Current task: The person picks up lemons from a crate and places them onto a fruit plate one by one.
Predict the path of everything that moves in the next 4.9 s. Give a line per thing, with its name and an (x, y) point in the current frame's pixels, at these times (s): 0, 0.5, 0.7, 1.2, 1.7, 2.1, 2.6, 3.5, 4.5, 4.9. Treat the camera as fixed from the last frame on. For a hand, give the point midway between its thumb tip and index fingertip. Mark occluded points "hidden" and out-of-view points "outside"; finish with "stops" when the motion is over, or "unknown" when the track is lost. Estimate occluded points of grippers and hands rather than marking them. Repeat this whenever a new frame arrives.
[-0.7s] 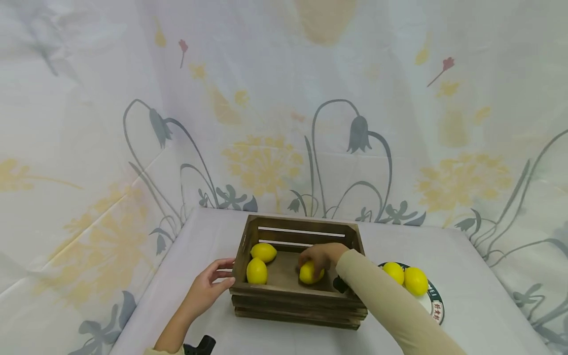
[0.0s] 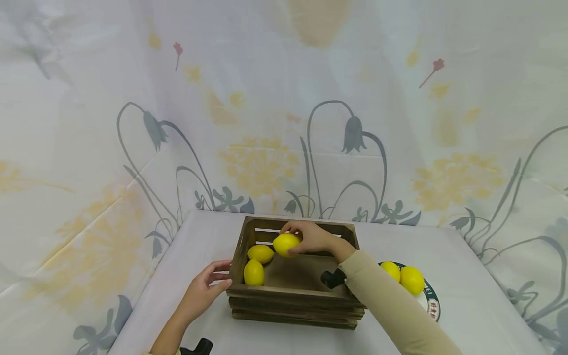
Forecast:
yellow lemon: (287, 245) (295, 228) (302, 225) (320, 227) (343, 235) (362, 244) (382, 257) (401, 280) (412, 302) (412, 302)
right hand: (286, 243) (293, 224) (299, 220) (318, 223) (342, 230) (360, 240) (378, 252) (399, 274) (411, 293) (417, 291)

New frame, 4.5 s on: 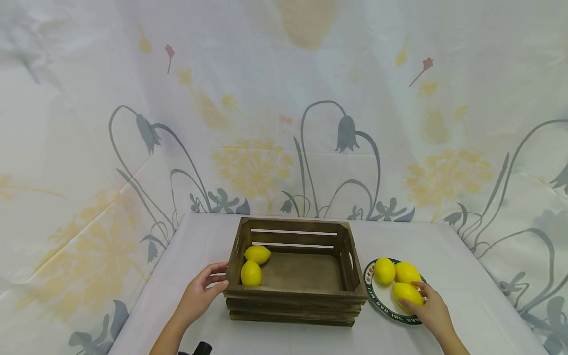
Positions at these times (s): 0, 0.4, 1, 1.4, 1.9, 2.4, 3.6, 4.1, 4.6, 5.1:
right hand: (407, 289) (412, 286) (414, 269) (408, 258) (399, 245) (388, 235) (347, 219) (331, 219) (315, 226) (301, 235)

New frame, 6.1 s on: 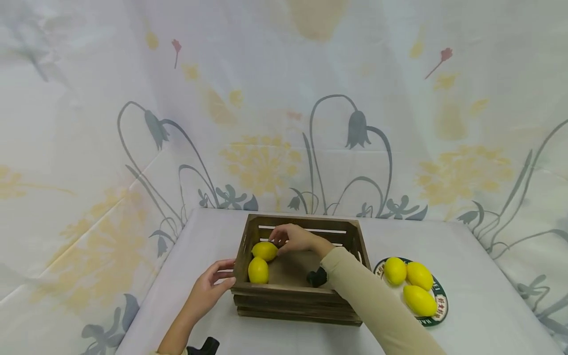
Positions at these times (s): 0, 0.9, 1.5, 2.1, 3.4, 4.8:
yellow lemon: (258, 271) (267, 279) (288, 274) (297, 261) (313, 224) (384, 247)
right hand: (277, 246) (271, 279) (289, 274) (295, 261) (314, 219) (385, 242)

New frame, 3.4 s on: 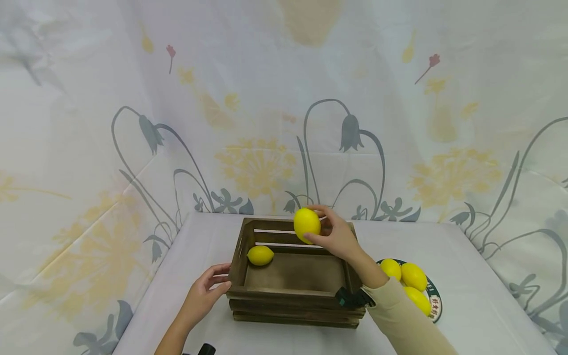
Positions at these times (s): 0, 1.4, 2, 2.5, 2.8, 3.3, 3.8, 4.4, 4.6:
yellow lemon: (307, 226) (378, 248) (403, 259) (420, 271) (427, 279) (434, 290) (427, 295) stops
right hand: (308, 221) (379, 243) (404, 252) (423, 266) (430, 273) (436, 282) (428, 285) (436, 270) (435, 262)

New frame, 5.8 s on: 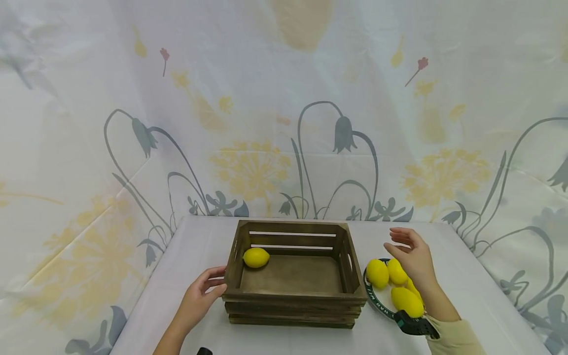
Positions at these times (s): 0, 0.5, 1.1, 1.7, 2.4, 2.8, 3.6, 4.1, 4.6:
right hand: (389, 235) (369, 228) (344, 219) (324, 217) (299, 235) (288, 242) (268, 253) (263, 257) (262, 265)

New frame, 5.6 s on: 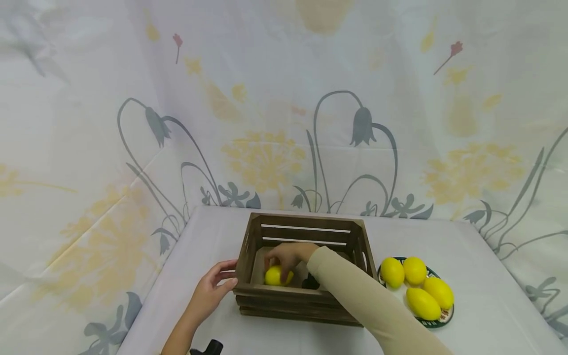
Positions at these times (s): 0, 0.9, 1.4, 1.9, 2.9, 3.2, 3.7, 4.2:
yellow lemon: (278, 275) (264, 245) (277, 229) (297, 220) (355, 245) (374, 256) (398, 271) (401, 283)
right hand: (277, 274) (269, 242) (282, 224) (302, 216) (360, 242) (378, 252) (400, 264) (401, 280)

